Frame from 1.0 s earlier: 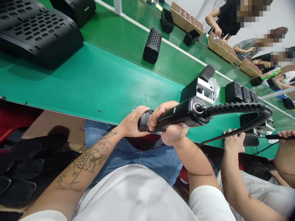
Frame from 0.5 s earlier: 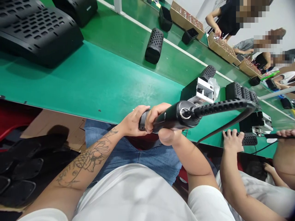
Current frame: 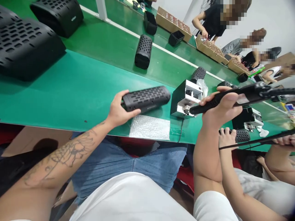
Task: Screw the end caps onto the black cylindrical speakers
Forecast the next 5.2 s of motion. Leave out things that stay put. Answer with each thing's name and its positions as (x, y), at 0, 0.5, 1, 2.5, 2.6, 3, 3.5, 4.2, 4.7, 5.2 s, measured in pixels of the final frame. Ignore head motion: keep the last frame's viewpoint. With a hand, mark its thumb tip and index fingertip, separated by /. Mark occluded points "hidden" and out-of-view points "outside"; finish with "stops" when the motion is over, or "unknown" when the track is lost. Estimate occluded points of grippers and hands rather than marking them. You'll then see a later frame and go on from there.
black electric screwdriver: (228, 100) (217, 103) (227, 110) (217, 141) (218, 139) (215, 144) (214, 142) (211, 140) (218, 104) (211, 117)
black cylindrical speaker: (146, 99) (170, 57) (175, 75) stops
black cylindrical speaker: (143, 52) (143, 52) hidden (150, 130) (150, 130) (150, 131) (150, 130) (150, 129) (151, 127) (152, 128)
left hand: (139, 111)/(129, 92) (165, 75)/(155, 62) unknown
right hand: (236, 94)/(214, 93) (225, 99)/(210, 101) (238, 113)/(218, 105) (222, 154)/(201, 139) (220, 150)/(201, 136) (220, 159)/(198, 141) unknown

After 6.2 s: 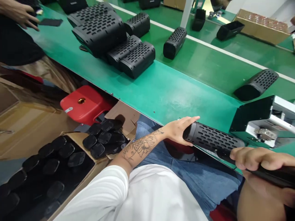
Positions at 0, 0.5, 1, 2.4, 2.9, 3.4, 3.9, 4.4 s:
black electric screwdriver: (263, 169) outside outside (248, 153) outside outside outside outside
black cylindrical speaker: (214, 141) (209, 135) (207, 135) (205, 133) (202, 141) (206, 139) (207, 132) (206, 133)
left hand: (192, 143)/(202, 119) (189, 140)/(198, 119) (188, 139)/(195, 118) (190, 142)/(198, 118) (183, 166)/(192, 154) (202, 149)/(225, 141) (210, 146)/(224, 128) (210, 147)/(224, 128)

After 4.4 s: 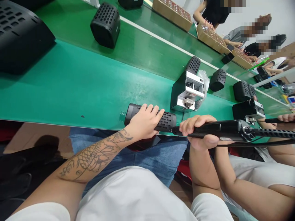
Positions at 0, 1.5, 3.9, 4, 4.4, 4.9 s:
black electric screwdriver: (213, 130) (236, 120) hidden (199, 144) (187, 132) (184, 129)
left hand: (157, 130)/(162, 110) (136, 132)/(132, 104) (139, 136)/(142, 123) (136, 134)/(138, 117) (135, 132)/(137, 115) (134, 131)/(136, 113)
right hand: (216, 143)/(196, 129) (250, 121)/(220, 110) unknown

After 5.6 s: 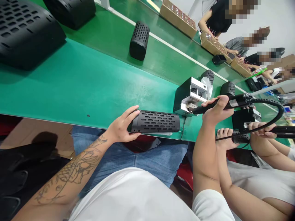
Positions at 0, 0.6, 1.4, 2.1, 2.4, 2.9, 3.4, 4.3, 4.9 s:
black electric screwdriver: (221, 104) (176, 128) (167, 129) (222, 103) (225, 104) (233, 112) (255, 155) (226, 139) (227, 141)
black cylindrical speaker: (154, 122) (149, 124) (147, 124) (174, 57) (176, 54) (179, 63) stops
black cylindrical speaker: (139, 41) (139, 41) (139, 41) (139, 41) (139, 41) (150, 40) (150, 113) (156, 123) (156, 122)
left hand: (139, 132)/(140, 111) (142, 134)/(140, 110) (142, 134)/(140, 110) (168, 71)/(157, 58) (173, 68)/(164, 56) (156, 52)/(143, 41) (133, 124)/(137, 103) (138, 131)/(149, 113) (138, 131)/(149, 112)
right hand: (229, 95)/(217, 99) (157, 145)/(153, 124) (155, 161)/(150, 128) (230, 95)/(218, 99) (235, 100)/(221, 102) (244, 117)/(224, 108) outside/(261, 147) (254, 141)/(226, 130) (252, 146)/(223, 134)

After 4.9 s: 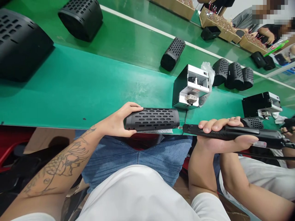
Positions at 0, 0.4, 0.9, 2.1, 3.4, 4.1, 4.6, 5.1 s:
black electric screwdriver: (230, 134) (225, 131) (220, 136) (224, 132) hidden (240, 110) (158, 134) (154, 135)
left hand: (135, 130)/(143, 109) (135, 132)/(144, 110) (135, 131)/(145, 111) (140, 132)/(137, 109) (140, 132)/(138, 112) (141, 132)/(138, 110) (143, 134)/(138, 111) (143, 132)/(139, 112)
right hand: (262, 139)/(226, 126) (233, 141)/(205, 126) (218, 146)/(200, 132) (245, 146)/(206, 126) unknown

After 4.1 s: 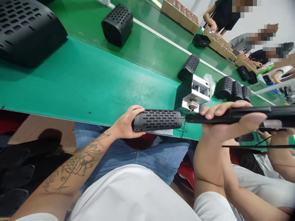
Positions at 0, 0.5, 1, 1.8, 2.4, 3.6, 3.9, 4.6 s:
black electric screwdriver: (240, 117) (179, 129) (171, 131) (231, 121) (225, 101) (214, 126) (214, 125) (216, 123)
black cylindrical speaker: (157, 120) (154, 121) (154, 123) (151, 123) (149, 123) (153, 116) stops
left hand: (143, 131)/(145, 110) (145, 133)/(145, 111) (146, 132)/(145, 111) (150, 145)/(137, 126) (153, 138)/(166, 124) (155, 126)/(166, 107) stops
right hand: (260, 111)/(230, 108) (159, 148)/(154, 125) (145, 148)/(145, 128) (241, 118)/(209, 111) (226, 91)/(219, 96) (203, 128)/(198, 124) (202, 130)/(197, 126) (205, 125)/(199, 121)

